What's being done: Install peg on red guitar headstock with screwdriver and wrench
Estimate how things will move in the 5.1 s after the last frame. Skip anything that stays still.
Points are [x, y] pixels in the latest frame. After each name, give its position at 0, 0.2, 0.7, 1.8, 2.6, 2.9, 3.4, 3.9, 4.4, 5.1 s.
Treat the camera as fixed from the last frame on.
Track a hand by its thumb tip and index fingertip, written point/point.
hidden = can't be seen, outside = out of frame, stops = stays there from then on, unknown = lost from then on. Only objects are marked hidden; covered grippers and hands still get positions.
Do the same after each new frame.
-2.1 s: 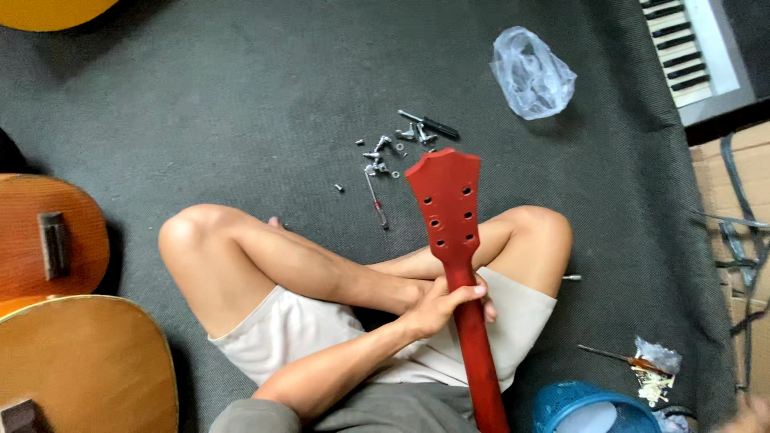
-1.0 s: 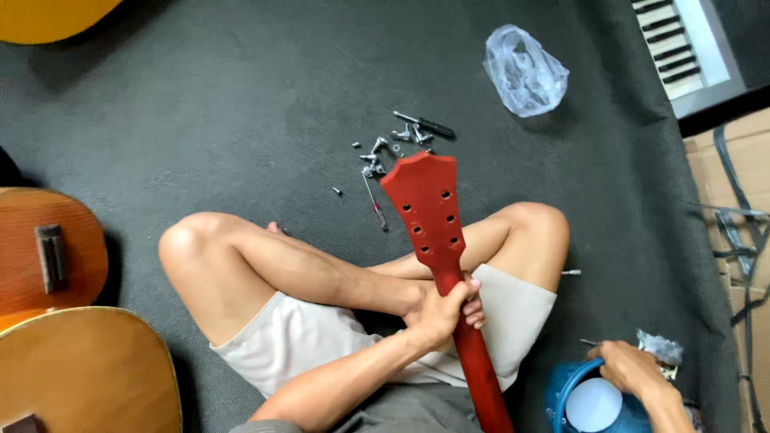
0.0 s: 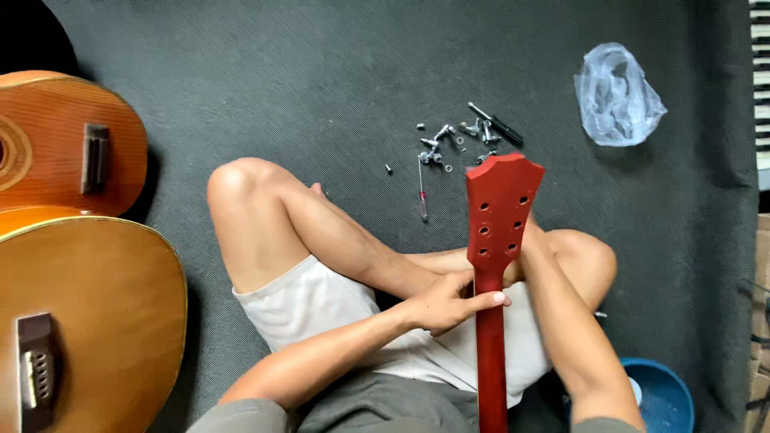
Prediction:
chrome tuning peg: [487, 155] [487, 155] [487, 155] [487, 155] hidden hidden hidden hidden hidden [528, 167]
chrome tuning peg: [430, 158] [428, 157] [466, 183] [426, 185] [408, 159] [411, 162] [419, 162] [414, 158] [423, 160] [417, 156]
chrome tuning peg: [445, 131] [445, 131] [445, 131] [445, 131] [451, 130] [449, 130] [447, 132] [468, 137] [474, 163] [472, 158]
left hand: [506, 298]/[504, 297] [499, 300]/[495, 287] [449, 213]/[451, 207] [427, 191]/[419, 165] [405, 162]/[400, 152] [408, 166]/[403, 154] [415, 161]/[404, 153] [407, 159]/[406, 151] [428, 166]/[429, 162] [510, 252]/[518, 239]
right hand: [478, 182]/[476, 178] [438, 160]/[439, 153] [453, 178]/[455, 174] [492, 194]/[485, 194] [438, 159]/[437, 146] [441, 159]/[443, 146] [472, 138]/[479, 114] [462, 135]/[467, 132] [492, 159]/[495, 153] [496, 159]/[496, 147]

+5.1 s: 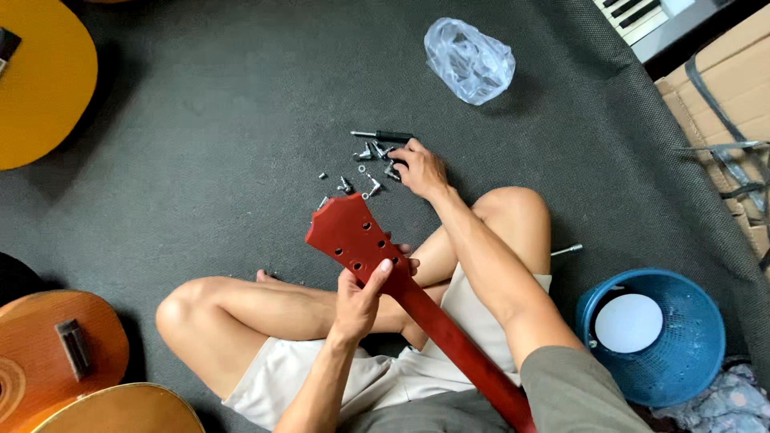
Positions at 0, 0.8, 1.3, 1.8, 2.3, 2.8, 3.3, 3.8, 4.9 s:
chrome tuning peg: [393, 172] [390, 223] [338, 298] [340, 304] [339, 310] [335, 305] [339, 306] [343, 306] [349, 313]
left hand: [392, 260]/[400, 243] [331, 293]/[338, 291] [357, 302]/[349, 293] [345, 295]/[353, 303] [345, 300]/[350, 302] [339, 298]/[345, 312] [345, 289]/[347, 304] [341, 296]/[347, 312] [347, 295]/[359, 310]
right hand: [396, 168]/[391, 158] [408, 214]/[414, 204] [373, 282]/[368, 258] [365, 296]/[362, 275] [365, 301]/[361, 282] [365, 296]/[362, 280] [370, 298]/[366, 279] [373, 297]/[370, 277] [377, 303]/[371, 286]

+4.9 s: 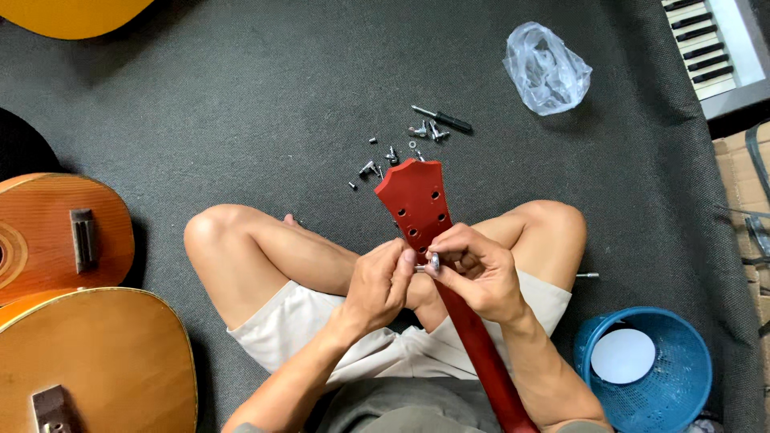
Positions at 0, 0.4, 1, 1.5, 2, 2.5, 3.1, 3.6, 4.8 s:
red guitar: [446, 284] [446, 284] [446, 284] [448, 282] [447, 279] [446, 277] [443, 271] [453, 271] [462, 275]
small red-handled screwdriver: hidden hidden hidden hidden hidden hidden hidden [368, 191] [474, 160]
chrome tuning peg: [431, 262] [493, 235] [424, 256] [415, 257] [417, 250] [412, 250] [410, 254] [426, 245] [431, 245]
small metal peg bushing: [417, 268] [364, 219] [377, 206] stops
left hand: [409, 252]/[410, 270] [364, 208]/[362, 221] [379, 200]/[370, 199] [420, 263]/[412, 249] [417, 254]/[412, 251] [425, 253]/[414, 236] [428, 252]/[422, 244] [441, 245]/[428, 227] [369, 157]/[372, 148]
right hand: [434, 267]/[434, 249] [491, 237]/[497, 221] [429, 257]/[429, 253] [427, 254]/[425, 249] [433, 259]/[440, 223] [424, 255]/[436, 232] [470, 218]/[458, 217] [462, 198]/[462, 203] [483, 157]/[486, 163]

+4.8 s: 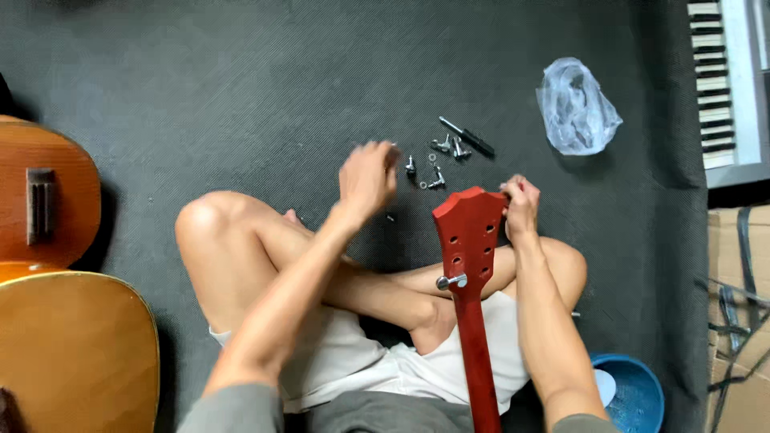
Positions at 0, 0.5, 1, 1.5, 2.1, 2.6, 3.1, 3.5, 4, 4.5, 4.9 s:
small red-handled screwdriver: [505, 196] [488, 175] [508, 143] [501, 139] [522, 131] [500, 139] [520, 131] [527, 129] [525, 123] [620, 213] [651, 432]
chrome tuning peg: [410, 167] [401, 139] [407, 158] hidden hidden hidden hidden hidden hidden [402, 159] [402, 159]
chrome tuning peg: [442, 144] [442, 144] [442, 144] [433, 142] [415, 134] stops
left hand: [396, 170]/[401, 161] [399, 134]/[399, 132] [423, 154]/[422, 141] [430, 150]/[428, 143] [419, 135]/[414, 133] [434, 147]/[436, 140] [441, 160]/[439, 158] [434, 162]/[430, 157] [446, 143]/[442, 141] [406, 165]/[420, 159] [428, 264]/[436, 263]
right hand: [501, 185]/[502, 192] [497, 169]/[486, 172] [484, 170]/[480, 150] [464, 168]/[465, 161] [467, 166]/[469, 162] [455, 180]/[458, 171] [472, 162]/[469, 161] [479, 159]/[475, 158] [495, 156]/[485, 158] [547, 227]/[535, 213] [504, 345]/[507, 324]

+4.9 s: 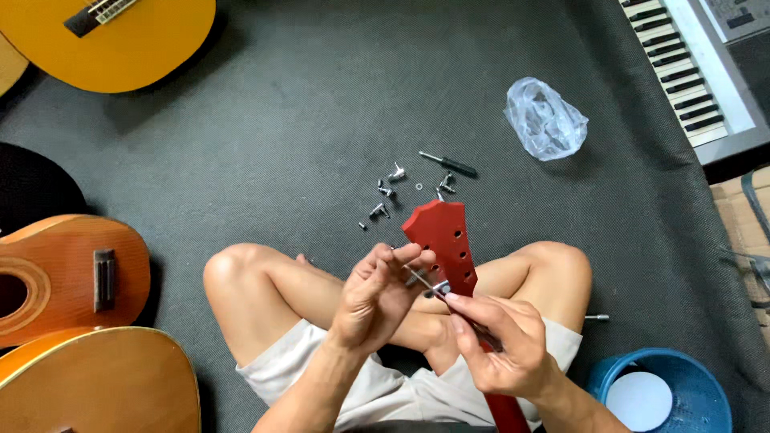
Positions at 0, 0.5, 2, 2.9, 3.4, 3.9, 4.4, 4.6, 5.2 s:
small red-handled screwdriver: [448, 301] [455, 324] [474, 342] [489, 315] [485, 314] [482, 311] [478, 308] [484, 317] [491, 320]
left hand: [384, 261]/[392, 259] [402, 287]/[410, 284] [448, 330]/[456, 327] [430, 294]/[422, 287] [432, 292]/[425, 286] [432, 293]/[425, 287] [444, 300]/[418, 273] [446, 302]/[427, 276] [447, 301]/[434, 279]
right hand: [458, 320]/[454, 299] [461, 338]/[454, 321] [481, 364]/[460, 324] [503, 332]/[488, 325] [502, 331]/[486, 324] [495, 332]/[483, 323] [490, 336]/[480, 323] [489, 327]/[474, 324] [497, 334]/[484, 321]

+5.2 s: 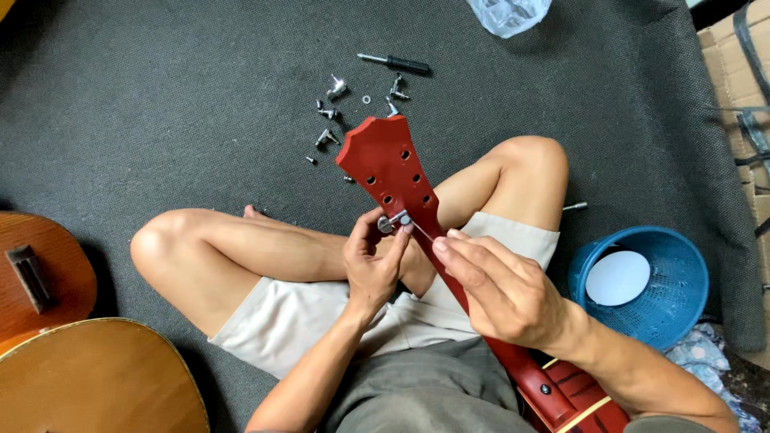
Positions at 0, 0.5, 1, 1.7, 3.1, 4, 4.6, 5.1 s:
left hand: [408, 227]/[391, 206] [408, 226]/[390, 204] [409, 225]/[390, 204] [409, 225]/[391, 207] [409, 226]/[391, 208] [405, 226]/[389, 208] [411, 218]/[410, 201] [399, 216]/[411, 201]
right hand: [450, 264]/[433, 252] [430, 267]/[471, 263] [435, 268]/[457, 258] [436, 261]/[457, 262] [447, 261]/[436, 245] [445, 255]/[463, 258] [458, 268]/[460, 264] [443, 258]/[442, 242]

